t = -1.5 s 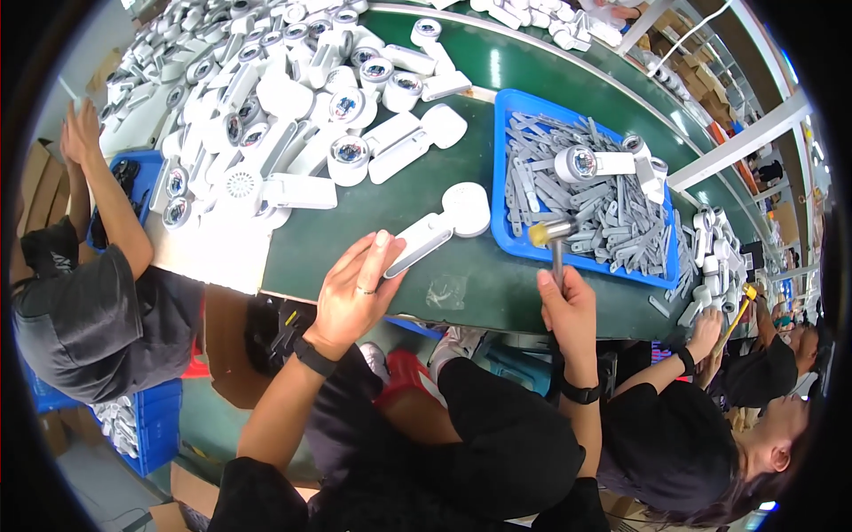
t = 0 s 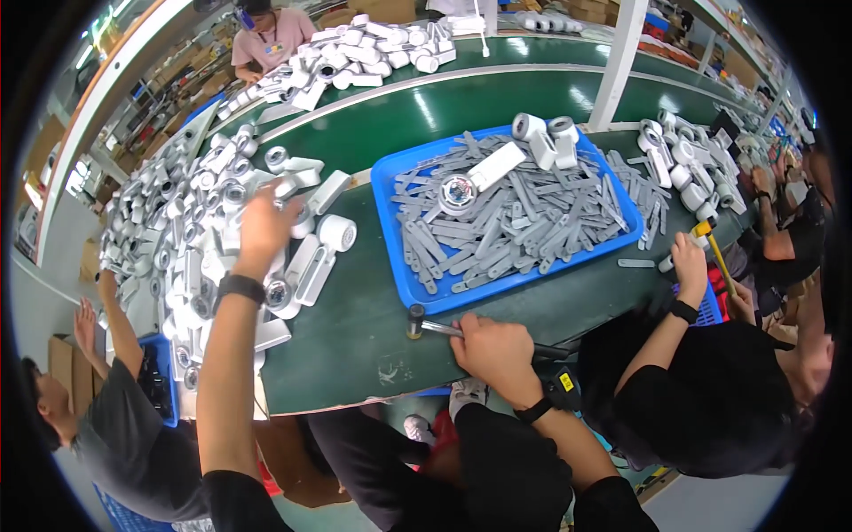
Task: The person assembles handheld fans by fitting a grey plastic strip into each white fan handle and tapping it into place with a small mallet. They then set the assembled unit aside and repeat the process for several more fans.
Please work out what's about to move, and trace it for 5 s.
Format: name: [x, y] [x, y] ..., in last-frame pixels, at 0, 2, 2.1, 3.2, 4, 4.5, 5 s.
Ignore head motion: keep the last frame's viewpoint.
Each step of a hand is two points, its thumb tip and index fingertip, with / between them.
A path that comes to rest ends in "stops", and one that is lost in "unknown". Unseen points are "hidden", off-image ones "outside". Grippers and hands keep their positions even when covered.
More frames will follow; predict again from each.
small mallet with yellow and black head: [437, 327] [545, 288] [546, 287] [525, 302] [478, 304] [485, 314] [484, 310]
white handheld fan: [479, 178] [479, 178] [479, 178] [479, 178] [479, 178] [479, 178] [422, 341]
grey plastic strip: hidden hidden hidden [426, 229] [439, 326] [442, 334] [439, 341]
left hand: [300, 206]/[279, 181] [468, 254]/[454, 249] [479, 252]/[463, 249] [423, 217]/[432, 220] [401, 333]/[414, 330] [401, 348]/[400, 315] [404, 354]/[399, 329]
right hand: [453, 334]/[470, 332] [523, 307]/[531, 335] [522, 307]/[530, 336] [509, 313]/[519, 338] [464, 334]/[466, 323] [459, 340]/[466, 331] [461, 340]/[458, 336]

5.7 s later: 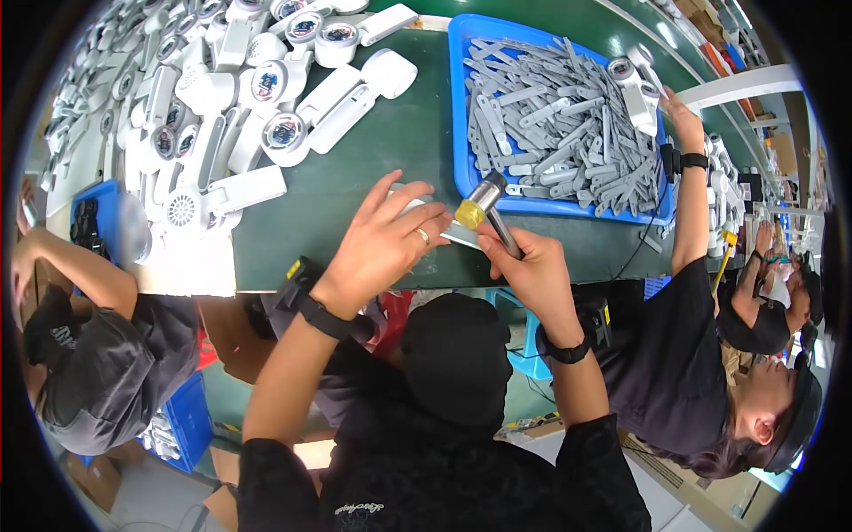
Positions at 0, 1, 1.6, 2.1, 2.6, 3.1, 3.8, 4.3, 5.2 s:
small mallet with yellow and black head: [493, 217] [508, 206] [522, 261] [522, 249] [491, 240] [537, 245] [575, 214] [559, 215] [541, 208]
white handheld fan: [433, 222] [443, 222] [448, 226] [449, 230] [437, 227] [444, 228] [405, 236] [426, 244] [426, 244]
grey plastic strip: [461, 234] [474, 236] [480, 238] [475, 237] [461, 233] [463, 231] hidden hidden hidden
grey plastic strip: hidden hidden hidden hidden hidden hidden hidden [477, 154] [461, 225]
left hand: [439, 239]/[444, 217] [446, 245]/[470, 231] [458, 241]/[474, 232] [453, 245]/[488, 197] [436, 234]/[448, 145] [406, 239]/[437, 169] [374, 221]/[340, 202] [464, 150]/[481, 152] [439, 225]/[474, 188]
right hand: [479, 239]/[478, 235] [488, 228]/[477, 232] [543, 303]/[550, 265] [540, 304]/[535, 259] [516, 290]/[499, 247] [530, 283]/[546, 243] [557, 236]/[555, 217] [536, 233]/[535, 226] [500, 236]/[487, 230]

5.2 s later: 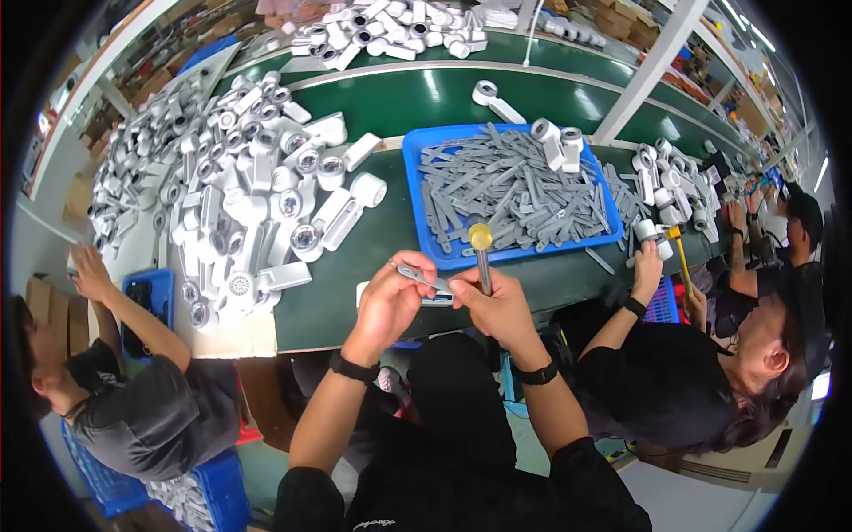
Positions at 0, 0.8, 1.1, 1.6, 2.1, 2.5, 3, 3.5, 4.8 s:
small mallet with yellow and black head: [482, 255] [449, 286] [444, 287] [460, 270] [454, 270] [480, 271] [474, 299] [465, 297] [485, 265]
white handheld fan: [406, 297] [399, 298] [398, 296] [406, 298] [409, 295] [409, 295] [411, 294] [408, 295] [385, 265]
grey plastic strip: [425, 278] [423, 298] [424, 301] [430, 301] [430, 297] [437, 299] [436, 297] [430, 296] [382, 286]
left hand: [406, 278]/[424, 250] [411, 309]/[402, 286] [411, 309]/[405, 292] [411, 310]/[406, 290] [411, 306]/[412, 284] [419, 309]/[428, 293] [418, 308]/[426, 293] [419, 305]/[421, 281] [387, 304]/[370, 280]
right hand: [456, 282]/[449, 281] [452, 302]/[450, 296] [452, 303]/[449, 297] [448, 290]/[449, 299] [443, 287]/[445, 299] [485, 294]/[482, 280] [500, 330]/[485, 296] [486, 322]/[474, 291] [491, 289]/[486, 265]

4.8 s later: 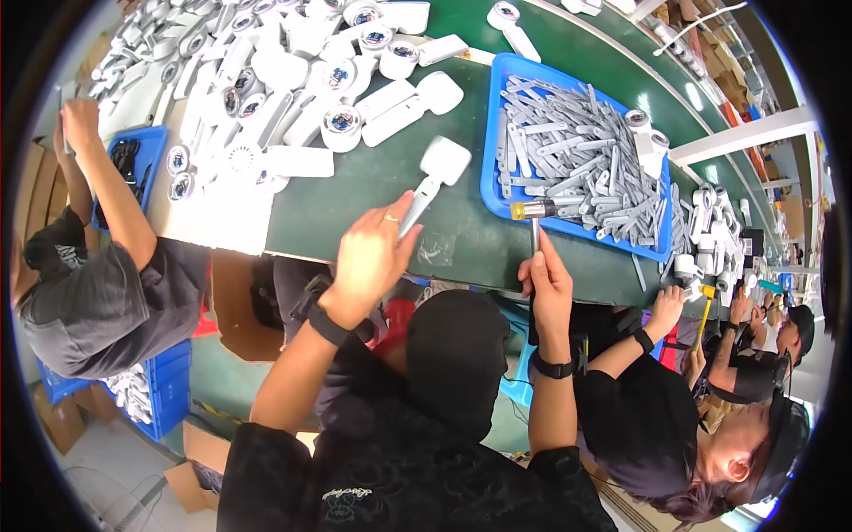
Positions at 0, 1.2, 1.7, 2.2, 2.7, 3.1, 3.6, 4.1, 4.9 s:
small mallet with yellow and black head: [534, 227] [455, 199] [447, 203] [510, 243] [502, 246] [532, 255] [540, 249] [556, 186] [518, 231]
white handheld fan: [430, 186] [422, 195] [424, 190] [411, 47] [354, 11] hidden hidden hidden hidden
white handheld fan: [642, 136] [642, 136] [642, 136] [642, 136] [642, 136] [642, 136] [636, 97] [552, 167] [457, 244]
grey plastic strip: [415, 209] [398, 210] [398, 206] [379, 61] [348, 17] hidden hidden hidden hidden
left hand: [414, 231]/[404, 197] [399, 224]/[372, 170] [400, 218]/[366, 159] [380, 76]/[362, 54] [350, 36]/[341, 17] [630, 160]/[622, 137] [614, 107]/[610, 73] [508, 233]/[519, 169] [441, 223]/[416, 197]
right hand: [532, 256]/[535, 228] [491, 239]/[462, 191] [478, 238]/[461, 200] [509, 263]/[503, 251] [507, 270]/[498, 257] [519, 273]/[511, 272] [523, 263]/[513, 260] [533, 212]/[511, 196] [495, 261]/[496, 241]

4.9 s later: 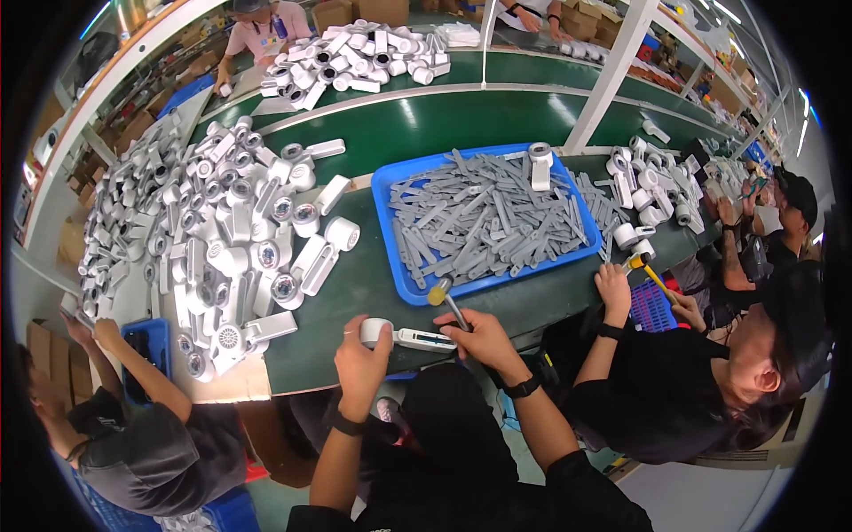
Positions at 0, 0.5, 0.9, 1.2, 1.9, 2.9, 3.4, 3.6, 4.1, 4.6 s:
small mallet with yellow and black head: [450, 303] [433, 308] [510, 290] [488, 298] [493, 293] [489, 297] [505, 272] [504, 271] [495, 276] [498, 294]
grey plastic strip: hidden hidden hidden hidden [398, 237] [422, 189] [426, 266] [416, 267] [442, 286] [449, 312]
left hand: [386, 327]/[361, 316] [386, 329]/[361, 316] [415, 257]/[404, 241] [437, 231]/[430, 223] [416, 248]/[417, 244] [436, 189]/[434, 184] [393, 281]/[391, 261] [389, 276]/[388, 262] [410, 286]/[412, 273] [391, 351]/[380, 314]
right hand: [442, 336]/[438, 320] [436, 336]/[431, 319] [489, 306]/[480, 304] [475, 311]/[467, 309] [476, 307]/[469, 307] [473, 309]/[466, 309] [484, 290]/[470, 286] [488, 285]/[475, 279] [475, 293]/[466, 287] [474, 313]/[473, 315]

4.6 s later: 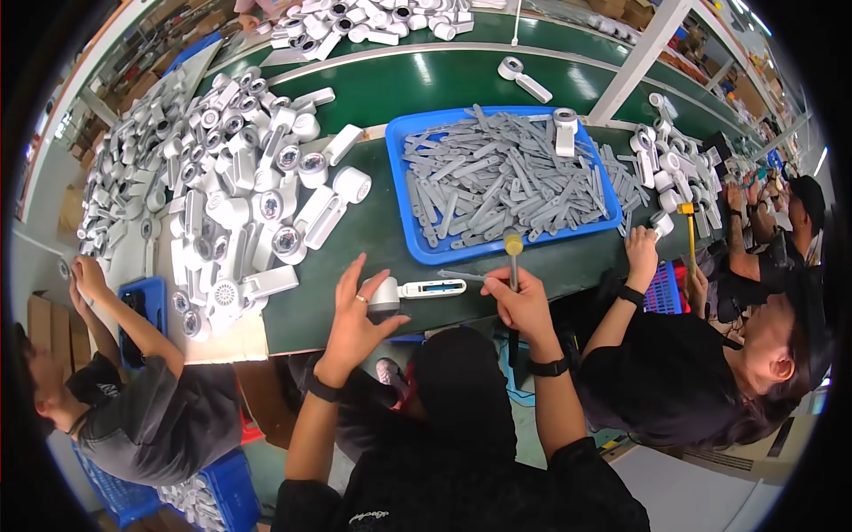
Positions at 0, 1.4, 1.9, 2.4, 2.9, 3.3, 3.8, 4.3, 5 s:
small mallet with yellow and black head: [514, 261] [463, 266] [466, 260] [466, 255] [496, 267] [486, 285] [480, 280] [449, 284] [449, 264]
grey plastic strip: [462, 275] [432, 286] [437, 288] [434, 285] [446, 285] [445, 284] [439, 281] [432, 284] [428, 284]
left hand: [398, 313]/[389, 272] [416, 296]/[409, 274] [414, 300]/[413, 283] [415, 298]/[413, 279] [429, 296]/[441, 283] [429, 293]/[439, 282] [432, 294]/[429, 231] [416, 293]/[397, 228] [393, 306]/[385, 249]
right hand: [488, 279]/[486, 280] [459, 288]/[457, 284] [460, 286]/[457, 279] [455, 279]/[446, 282] [496, 295]/[493, 275] [505, 316]/[494, 283] [502, 311]/[488, 277] [472, 314]/[455, 283] [446, 291]/[457, 263]

